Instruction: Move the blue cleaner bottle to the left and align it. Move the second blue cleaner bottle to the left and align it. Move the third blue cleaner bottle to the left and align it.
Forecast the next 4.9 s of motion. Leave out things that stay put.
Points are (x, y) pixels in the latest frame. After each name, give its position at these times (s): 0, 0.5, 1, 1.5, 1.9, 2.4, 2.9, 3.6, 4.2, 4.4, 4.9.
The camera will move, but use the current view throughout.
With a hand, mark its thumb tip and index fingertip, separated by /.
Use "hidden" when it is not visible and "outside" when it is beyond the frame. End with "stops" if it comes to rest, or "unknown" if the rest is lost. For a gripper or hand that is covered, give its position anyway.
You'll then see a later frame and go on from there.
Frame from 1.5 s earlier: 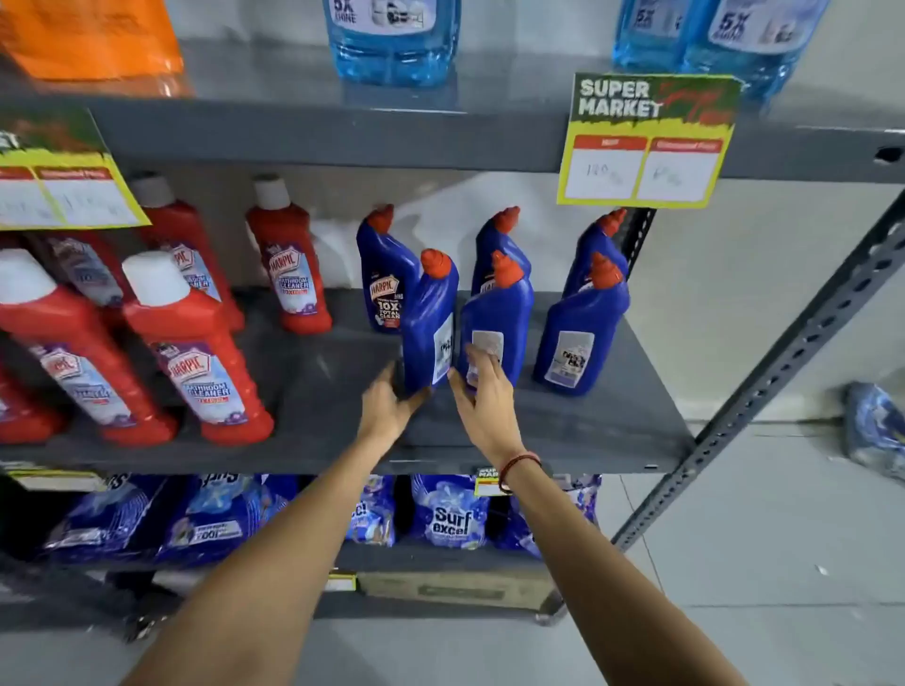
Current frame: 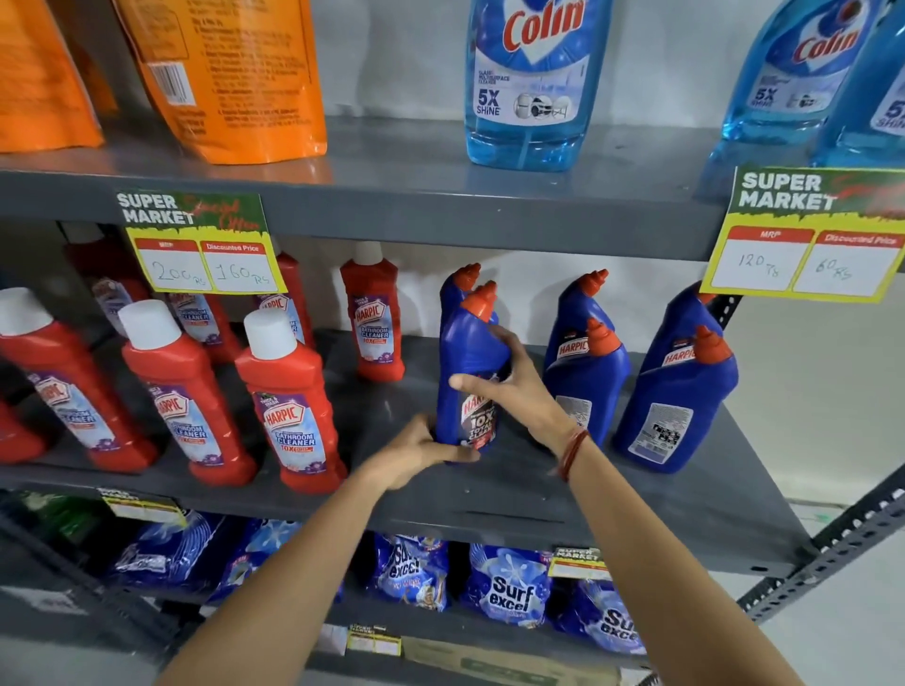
blue Harpic cleaner bottle: (471, 375) (452, 378) (461, 381) stops
blue Harpic cleaner bottle: (584, 388) (584, 388) (584, 388) (578, 395) (583, 360) (584, 397) (592, 398) stops
blue Harpic cleaner bottle: (676, 403) (676, 403) (676, 403) (676, 403) (676, 403) (676, 403) (676, 403) (726, 384) (723, 405) (727, 408) (736, 440)
left hand: (479, 459)/(479, 433) (449, 445)/(448, 409) (462, 441)/(441, 423) (586, 470)/(546, 415) (604, 441)/(602, 411) (576, 456)/(569, 420) (578, 456)/(563, 432) (731, 458)/(684, 398) (715, 462)/(682, 431) (690, 473)/(672, 446) (698, 509)/(674, 479)
right hand: (450, 382)/(474, 334) (429, 381)/(467, 356) (510, 394)/(540, 378) (565, 412)/(589, 397) (571, 396)/(610, 358) (566, 414)/(603, 382) (663, 412)/(697, 402) (718, 394)/(749, 387) (698, 403)/(744, 385) (732, 412)/(753, 399) (751, 491)/(758, 473)

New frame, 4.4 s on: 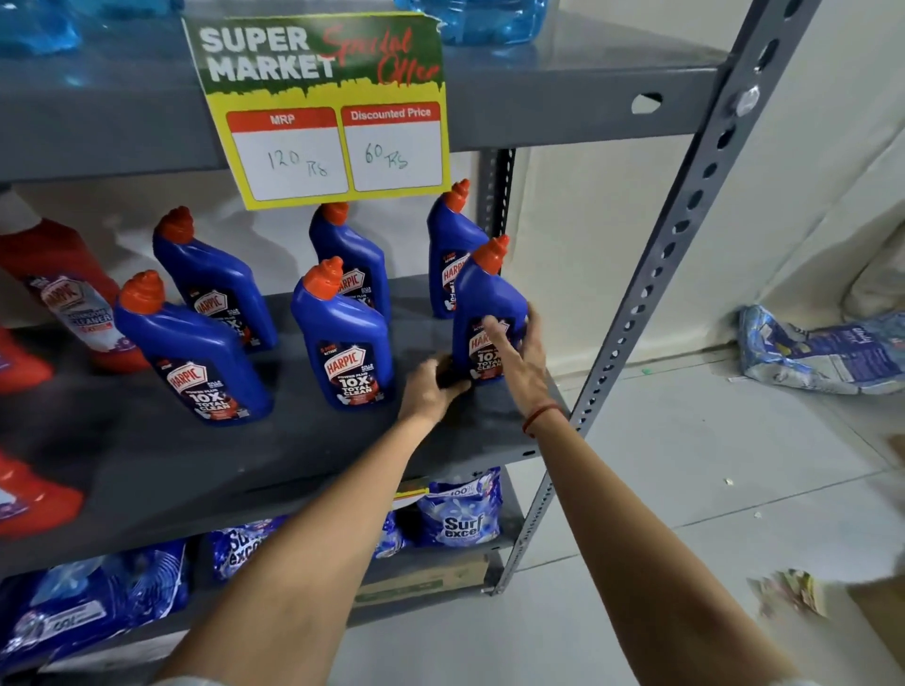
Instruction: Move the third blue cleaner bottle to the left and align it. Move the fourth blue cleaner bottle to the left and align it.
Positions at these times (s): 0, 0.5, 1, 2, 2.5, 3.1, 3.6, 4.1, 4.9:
blue Harpic cleaner bottle: (195, 354) (195, 354) (195, 354) (195, 354) (195, 354) (195, 354) (195, 356) (195, 395) (192, 414)
blue Harpic cleaner bottle: (344, 338) (344, 338) (344, 338) (358, 344) (368, 373) (366, 385) stops
blue Harpic cleaner bottle: (489, 315) (497, 344) (501, 356) (501, 365) stops
left hand: (470, 384)/(458, 362) (474, 417)/(457, 394) (478, 430)/(461, 404) (347, 416)/(333, 393) (352, 450)/(339, 420) (286, 447)/(276, 426) (191, 393)/(187, 379) (206, 474)/(174, 435) (202, 498)/(173, 457)
right hand: (482, 321)/(509, 301) (511, 389)/(523, 369) (514, 406)/(527, 385) (374, 393)/(392, 364) (387, 428)/(398, 396) (367, 464)/(372, 451) (220, 416)/(262, 374) (239, 454)/(260, 420) (234, 478)/(259, 437)

